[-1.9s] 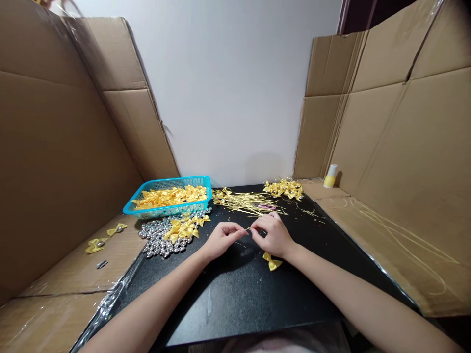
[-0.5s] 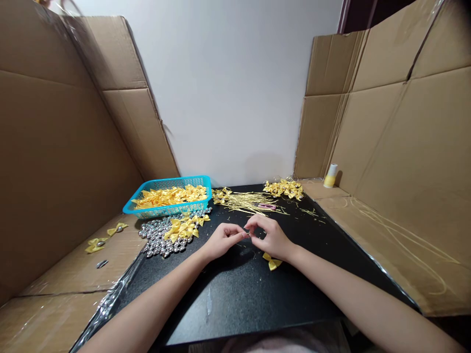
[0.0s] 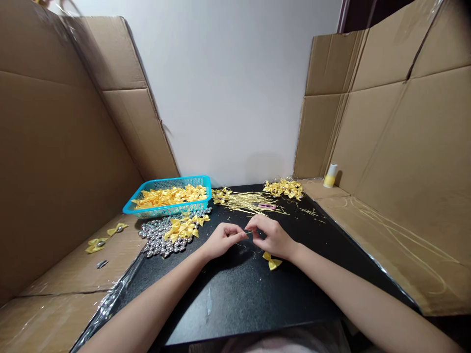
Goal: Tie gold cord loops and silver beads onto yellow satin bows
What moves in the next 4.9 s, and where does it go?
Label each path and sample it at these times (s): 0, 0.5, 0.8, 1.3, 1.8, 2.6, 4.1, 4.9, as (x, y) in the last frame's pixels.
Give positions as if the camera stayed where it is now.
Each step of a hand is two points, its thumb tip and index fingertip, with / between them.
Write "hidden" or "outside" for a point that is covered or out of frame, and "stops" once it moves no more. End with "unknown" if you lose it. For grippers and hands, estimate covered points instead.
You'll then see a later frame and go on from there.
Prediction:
gold cord piece: (248, 232) (248, 230) (249, 228) (250, 229) (247, 230) (246, 233) (243, 241) (243, 242)
right hand: (255, 233)/(247, 235) (257, 231)/(250, 230) (259, 228)/(252, 226) (260, 223)/(254, 216) (253, 229)/(251, 233) (252, 230)/(254, 233) (269, 212)/(271, 217) (265, 207)/(264, 216)

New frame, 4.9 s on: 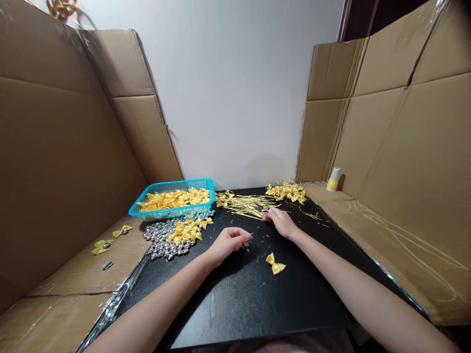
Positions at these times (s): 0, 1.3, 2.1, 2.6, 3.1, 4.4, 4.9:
pink thread snips: (266, 213) (255, 229) stops
right hand: (268, 210)/(267, 220) (256, 233)/(269, 238) (257, 231)/(271, 238) (257, 231)/(271, 238) (257, 231)/(271, 238) (257, 230)/(259, 230) (257, 231)/(259, 232)

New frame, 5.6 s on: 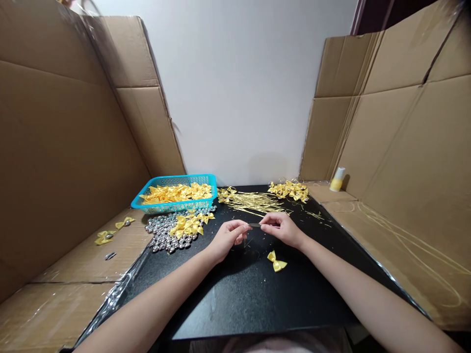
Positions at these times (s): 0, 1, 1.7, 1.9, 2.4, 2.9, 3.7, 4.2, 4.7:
gold cord piece: (246, 236) (246, 236) (245, 237) (247, 236) (246, 240) (241, 222) (261, 217) (269, 227) (268, 203)
pink thread snips: (260, 226) (260, 225) (259, 225) (260, 226) (270, 219) (270, 219) (303, 221) stops
left hand: (250, 226)/(250, 232) (250, 226)/(249, 231) (250, 226)/(250, 231) (251, 227)/(251, 232) (248, 228)/(247, 232) (244, 204)/(239, 208) (262, 217)/(263, 222) (265, 248)/(269, 252) (253, 228)/(253, 233)
right hand: (259, 228)/(261, 229) (259, 228)/(261, 229) (259, 228)/(261, 229) (260, 228)/(262, 231) (263, 220)/(264, 222) (267, 221)/(268, 221) (259, 210)/(252, 212) (266, 204)/(267, 207) (274, 199)/(272, 198)

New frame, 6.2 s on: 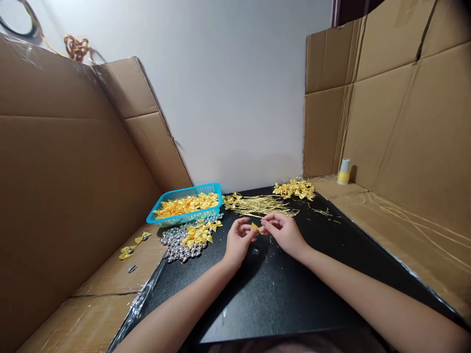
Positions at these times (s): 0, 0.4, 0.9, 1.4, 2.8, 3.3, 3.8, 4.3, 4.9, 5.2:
yellow satin bow: (258, 229) (257, 223) (260, 228) (260, 228) (275, 269) (282, 289) (283, 304) (285, 308) (283, 301) (283, 302)
gold cord piece: (265, 233) (261, 231) hidden hidden (288, 259) (291, 277) (294, 295) (297, 288) hidden hidden
left hand: (260, 228)/(252, 223) (257, 225)/(252, 227) (259, 229)/(253, 226) (260, 231)/(254, 232) (262, 273)/(269, 283) (272, 299)/(278, 305) (273, 298)/(280, 311) (270, 303)/(278, 314) (271, 298)/(274, 311) (273, 302)/(274, 315)
right hand: (260, 222)/(261, 223) (259, 230)/(262, 230) (262, 234)/(272, 231) (262, 236)/(272, 232) (295, 247)/(288, 259) (289, 288)/(307, 293) (286, 292)/(290, 304) (289, 290)/(306, 299) (288, 299)/(309, 298) (288, 295)/(306, 301)

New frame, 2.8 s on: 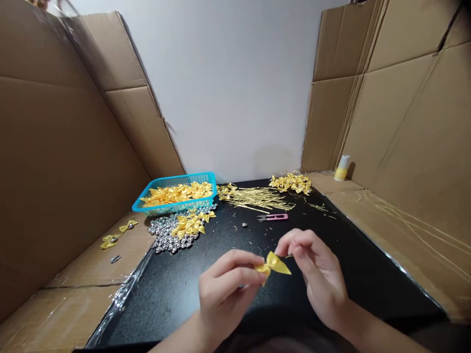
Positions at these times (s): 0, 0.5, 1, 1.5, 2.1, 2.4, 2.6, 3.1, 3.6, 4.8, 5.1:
yellow satin bow: (271, 266) (274, 283) (273, 296) (276, 299) (273, 293) (274, 293) (272, 294) (273, 288) (275, 293) (272, 288) (268, 279)
gold cord piece: (288, 257) (289, 275) (291, 293) (293, 286) hidden hidden hidden (299, 277) hidden hidden (286, 284)
left hand: (258, 271)/(266, 282) (267, 296)/(273, 304) (268, 295)/(274, 309) (265, 300)/(273, 312) (265, 295)/(268, 309) (267, 299)/(268, 313) (268, 296)/(270, 310) (266, 301)/(272, 309) (266, 300)/(272, 308) (268, 290)/(268, 285) (266, 283)/(264, 286)
right hand: (296, 245)/(288, 258) (286, 285)/(305, 292) (281, 289)/(286, 303) (284, 286)/(303, 298) (282, 296)/(306, 298) (284, 292)/(304, 301) (284, 289)/(295, 306) (281, 279)/(303, 284) (285, 292)/(291, 289) (293, 259)/(303, 282) (279, 282)/(283, 299)

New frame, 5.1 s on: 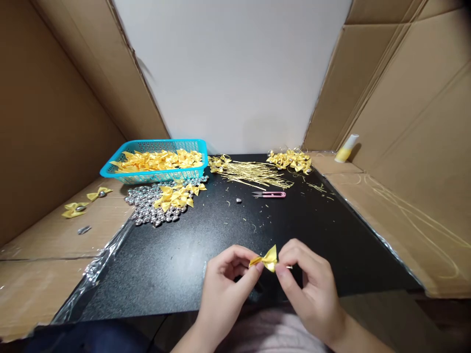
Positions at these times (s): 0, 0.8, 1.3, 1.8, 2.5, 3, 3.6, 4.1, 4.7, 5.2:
yellow satin bow: (265, 260) (262, 254) (261, 252) (261, 253) (261, 259) (263, 267) (262, 267) (268, 267) (271, 244) (269, 242)
gold cord piece: (287, 267) (269, 265) (268, 261) (268, 261) (266, 264) (266, 267) (267, 271) (267, 245) (267, 220) (265, 217)
left hand: (263, 263)/(260, 266) (263, 262)/(256, 268) (262, 264)/(257, 268) (261, 264)/(258, 269) (258, 274)/(263, 277) (259, 280)/(267, 283) (258, 279)/(266, 282) (260, 272)/(270, 279) (267, 247)/(266, 253) (270, 246)/(267, 246)
right hand: (279, 265)/(283, 282) (281, 276)/(275, 286) (277, 272)/(270, 279) (276, 270)/(270, 278) (278, 271)/(268, 276) (276, 276)/(267, 275) (276, 274)/(270, 278) (269, 258)/(264, 260) (262, 184)/(262, 187) (263, 191)/(264, 185)

